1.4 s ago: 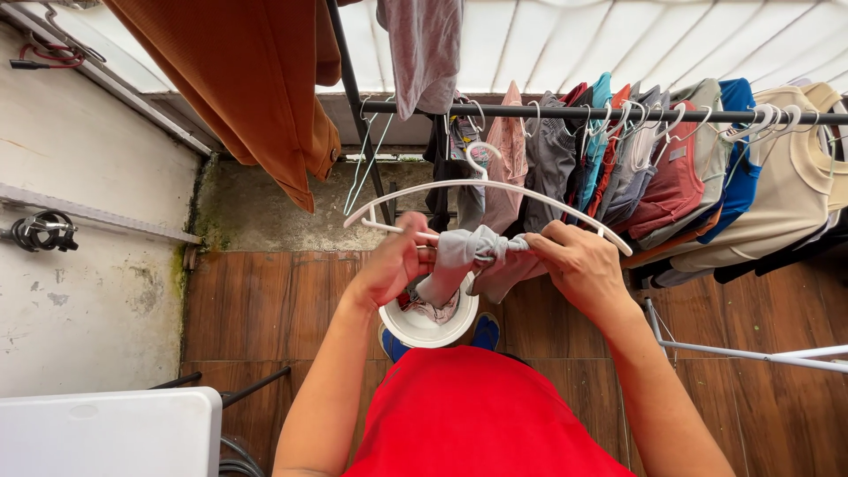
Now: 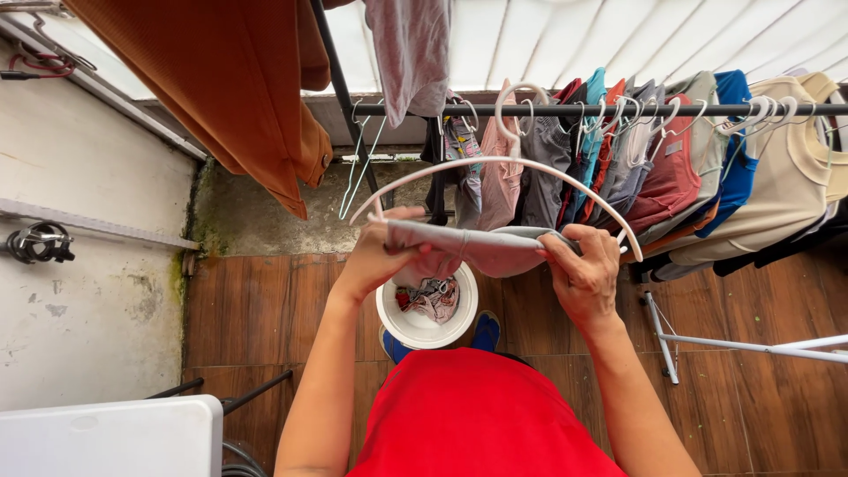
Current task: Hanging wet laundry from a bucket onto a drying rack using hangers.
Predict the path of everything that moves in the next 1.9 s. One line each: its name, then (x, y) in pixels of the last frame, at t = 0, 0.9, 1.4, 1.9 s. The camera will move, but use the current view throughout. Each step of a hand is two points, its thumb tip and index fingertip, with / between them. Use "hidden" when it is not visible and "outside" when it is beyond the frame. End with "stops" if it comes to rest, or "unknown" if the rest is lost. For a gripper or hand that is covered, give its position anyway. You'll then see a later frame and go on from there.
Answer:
white plastic hanger: (497, 160) (400, 227) (379, 201) (396, 165)
small light gray garment: (470, 249) (382, 287) (377, 241) (405, 193)
left hand: (428, 253)/(426, 231) (335, 294)/(352, 298) (353, 270)/(366, 283) (393, 209)/(396, 212)
right hand: (542, 250)/(544, 238) (428, 239)/(417, 226) (437, 232)/(426, 204) (449, 216)/(454, 191)

